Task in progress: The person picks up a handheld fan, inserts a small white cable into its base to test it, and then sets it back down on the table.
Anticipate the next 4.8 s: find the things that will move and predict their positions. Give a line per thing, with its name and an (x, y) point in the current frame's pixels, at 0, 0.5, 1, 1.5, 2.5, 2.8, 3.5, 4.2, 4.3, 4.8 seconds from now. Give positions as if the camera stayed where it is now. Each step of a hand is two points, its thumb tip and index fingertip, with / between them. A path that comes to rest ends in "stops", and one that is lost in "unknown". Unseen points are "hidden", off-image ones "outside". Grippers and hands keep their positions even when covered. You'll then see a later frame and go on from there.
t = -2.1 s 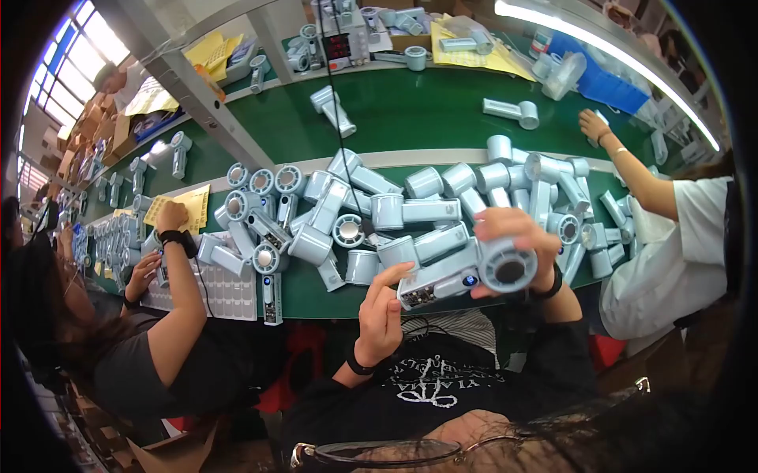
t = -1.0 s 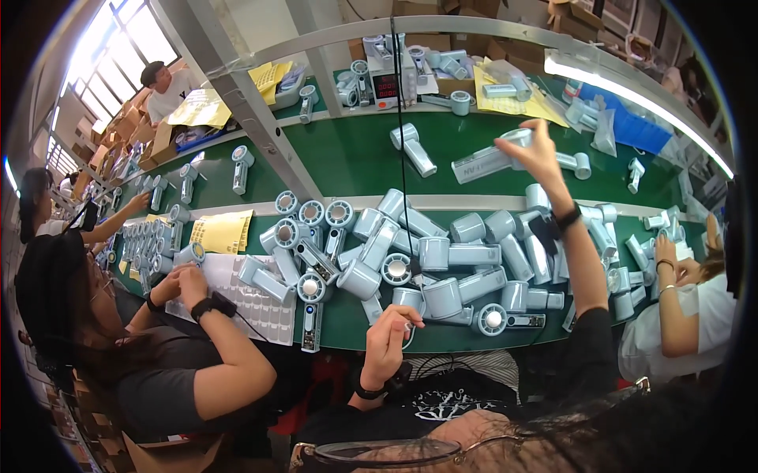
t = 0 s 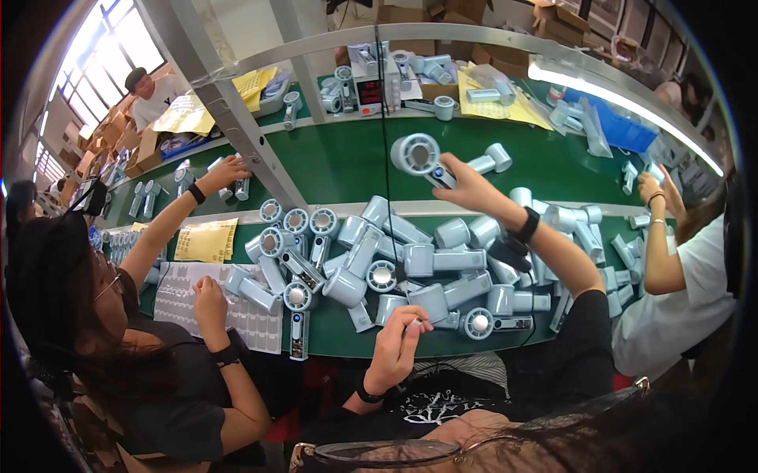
small white cable: (419, 322) hidden hidden hidden hidden hidden hidden (407, 340) (405, 344) (409, 323)
light blue handheld fan: (424, 161) (499, 262) (502, 265) (502, 259) (487, 268) (494, 297) (496, 311) (651, 348) (619, 320) (603, 315)
left hand: (412, 323)/(421, 325) (468, 320)/(470, 319) (468, 320)/(470, 317) (461, 315)/(459, 315) (447, 314)/(448, 316) (433, 331)/(436, 336) (435, 324)/(433, 334) (401, 345)/(402, 352) (400, 350)/(399, 354) (395, 327)/(395, 329)
right hand: (432, 194)/(431, 167) (499, 281)/(477, 248) (490, 289)/(483, 250) (473, 292)/(483, 247) (487, 300)/(481, 251) (517, 316)/(531, 237) (496, 331)/(528, 284) (539, 325)/(577, 255) (623, 318)/(642, 265) (636, 337)/(650, 233)

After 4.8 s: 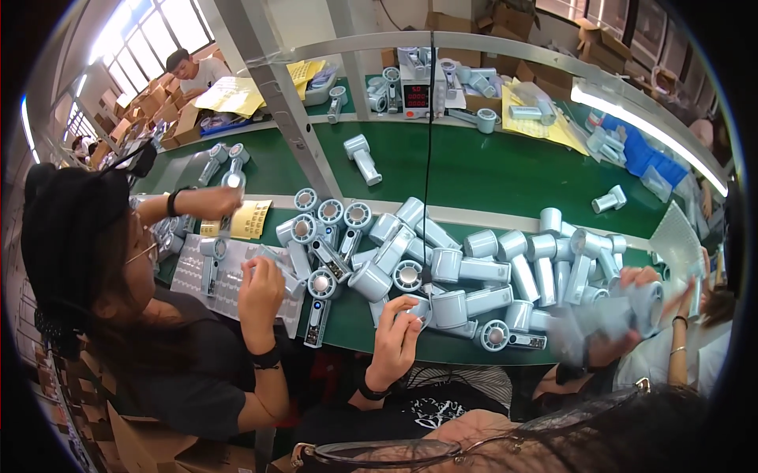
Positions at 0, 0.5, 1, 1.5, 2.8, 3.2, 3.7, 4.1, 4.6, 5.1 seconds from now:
small white cable: (426, 317) (411, 312) (411, 301) (418, 311) hidden hidden hidden hidden hidden (430, 321)
light blue handheld fan: (610, 317) (479, 171) (491, 161) (491, 161) (491, 161) (491, 161) (491, 161) (491, 161) (491, 161) hidden
light blue handheld fan: (362, 158) (362, 158) (371, 143) (432, 111) (546, 272) (541, 273) (557, 285) (537, 299) (536, 301) (620, 332)
left hand: (413, 319)/(412, 321) (400, 318)/(400, 320) (400, 310)/(400, 313) (415, 313)/(416, 318) (490, 316)/(491, 317) (482, 318)/(481, 318) (475, 329)/(475, 329) (461, 328)/(460, 333) (456, 317)/(461, 324) (417, 311)/(419, 319)
right hand: (639, 349)/(660, 252) (487, 159)/(508, 144) (382, 172)/(395, 152) (452, 158)/(455, 134) (509, 285)/(506, 271) (497, 292)/(506, 273) (520, 314)/(511, 286) (521, 325)/(544, 276) (513, 336)/(551, 293) (647, 344)/(662, 274)

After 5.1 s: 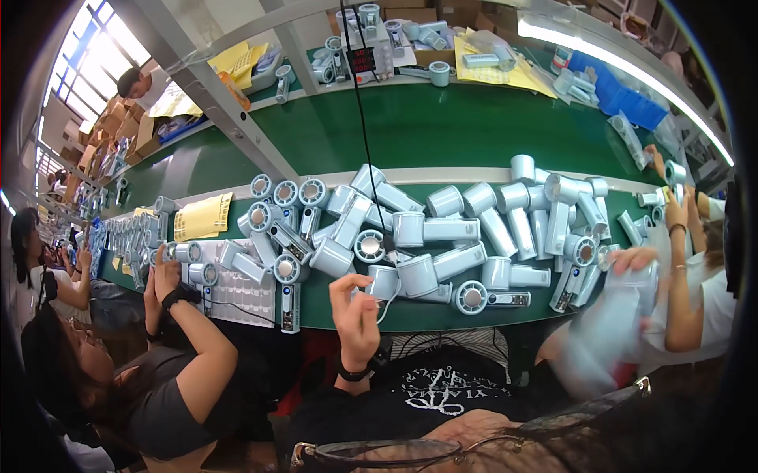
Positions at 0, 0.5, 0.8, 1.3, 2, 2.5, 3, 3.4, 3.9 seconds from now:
small white cable: (387, 303) (383, 306) (383, 305) (375, 308) (401, 315) (418, 306) (414, 296) (409, 291) (419, 291)
light blue handheld fan: (610, 325) (570, 234) (465, 123) (569, 142) stops
light blue handheld fan: (434, 229) (434, 229) (434, 229) (434, 229) (484, 186) (504, 228) (491, 222) (506, 232) (522, 254)
left hand: (370, 294)/(375, 301) (374, 287)/(382, 297) (365, 299)/(373, 307) (358, 299)/(364, 309) (406, 318)/(410, 319) (478, 297)/(487, 304) (468, 286)/(477, 293) (462, 287)/(472, 295) (471, 304)/(476, 307)
right hand: (645, 339)/(667, 250) (634, 239)/(632, 149) (468, 108)/(496, 95) (474, 184)/(477, 158) (497, 218)/(480, 194) (497, 250)/(487, 218) (486, 238)/(474, 215) (489, 246)/(486, 230) (501, 285)/(499, 249)

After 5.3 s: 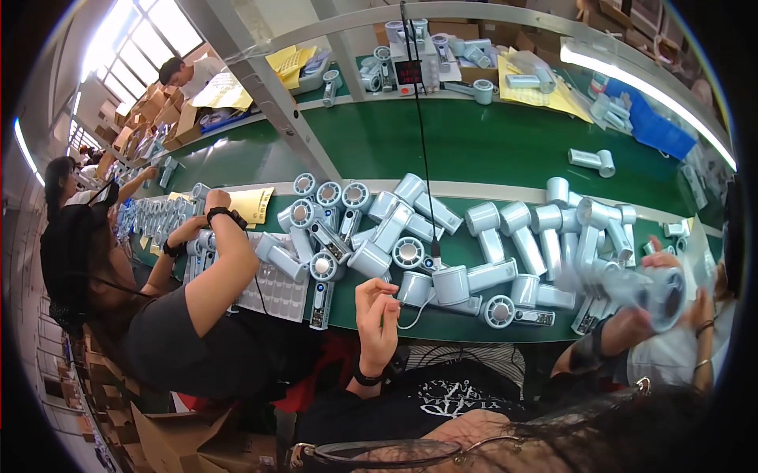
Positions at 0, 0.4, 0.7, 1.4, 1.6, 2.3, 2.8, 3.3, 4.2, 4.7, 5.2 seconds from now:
small white cable: (418, 316) (422, 310) (416, 302) (412, 297) (414, 304) (448, 282) (446, 275) (450, 271) (451, 278) (457, 266) (441, 282)
light blue handheld fan: (628, 290) (613, 288) (509, 146) (471, 142) stops
light blue handheld fan: (474, 279) (474, 279) (474, 279) (459, 271) (473, 269) (515, 233) (505, 232) (514, 242) (513, 282) (514, 278) (641, 292)
left hand: (393, 299)/(396, 307) (397, 287)/(401, 291) (396, 284)/(399, 292) (395, 286)/(397, 297) (397, 296)/(400, 305) (487, 297)/(490, 296) (481, 291)/(481, 288) (472, 293)/(471, 292) (460, 309)/(462, 312) (452, 294)/(464, 285) (416, 287)/(418, 293)
right hand: (646, 304)/(694, 250) (641, 310)/(684, 221) (525, 144)/(564, 115) (477, 282)/(463, 250) (485, 276)/(481, 246) (515, 257)/(496, 229) (496, 255)/(490, 230) (482, 269)/(497, 238) (514, 300)/(539, 246) (515, 296)/(544, 245) (643, 305)/(655, 243)

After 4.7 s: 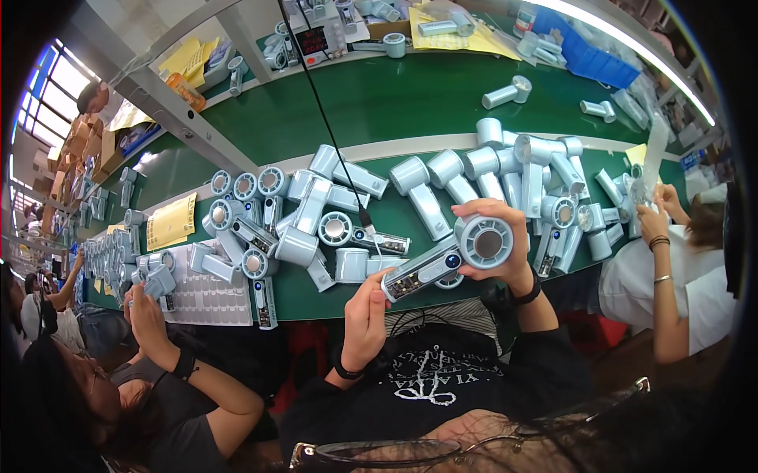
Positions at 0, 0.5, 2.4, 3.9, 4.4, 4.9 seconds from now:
small white cable: (379, 253) (363, 277) (363, 278) (373, 269) (373, 262) (374, 255)
light blue handheld fan: (450, 257) (622, 267) (496, 106) stops
light blue handheld fan: (419, 195) (419, 195) (403, 187) (448, 210) (435, 228) (434, 227)
left hand: (379, 288)/(393, 272) (334, 289)/(341, 294) (364, 305)/(367, 311) (411, 283)/(411, 283) (407, 300)/(407, 295) (406, 299)/(407, 294)
right hand: (456, 278)/(482, 211) (623, 274)/(630, 194) (424, 211)/(442, 179) (409, 254)/(423, 232) (408, 270)/(439, 207) (415, 272)/(428, 211)

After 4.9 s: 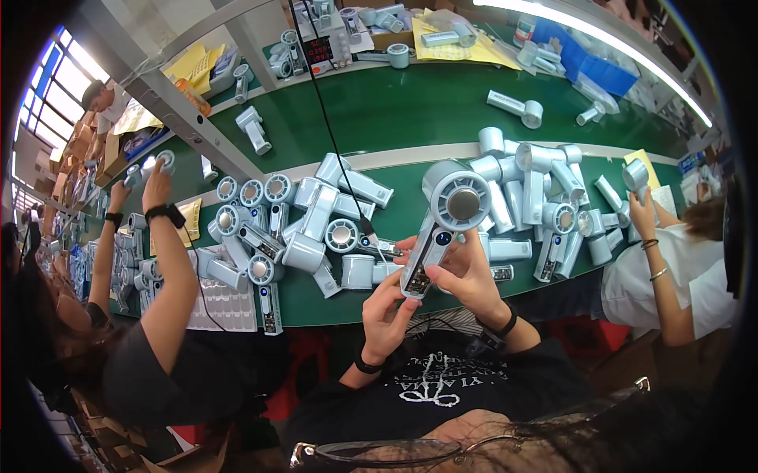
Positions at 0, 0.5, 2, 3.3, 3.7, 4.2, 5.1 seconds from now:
small white cable: (384, 257) (370, 261) (357, 267) (381, 283) (379, 275) (379, 266) (346, 314)
light blue handheld fan: (444, 227) (447, 281) (447, 134) (447, 134) (447, 134) (447, 134) hidden
light blue handheld fan: (252, 129) (252, 129) (252, 129) (443, 227) (424, 228) (423, 218) (308, 232)
light blue handheld fan: (208, 167) (208, 167) (208, 167) (208, 167) (208, 167) (208, 167) (304, 115)
left hand: (415, 299)/(416, 295) (400, 316)/(398, 317) (344, 297)/(344, 295) (437, 306)/(439, 299) (428, 295)/(426, 290) (406, 284)/(409, 290) (315, 299)/(327, 303)
right hand: (426, 271)/(437, 213) (470, 300)/(483, 237) (345, 93)/(367, 74) (456, 251)/(430, 223) (440, 248)/(418, 234) (407, 255)/(412, 227) (319, 144)/(318, 135)

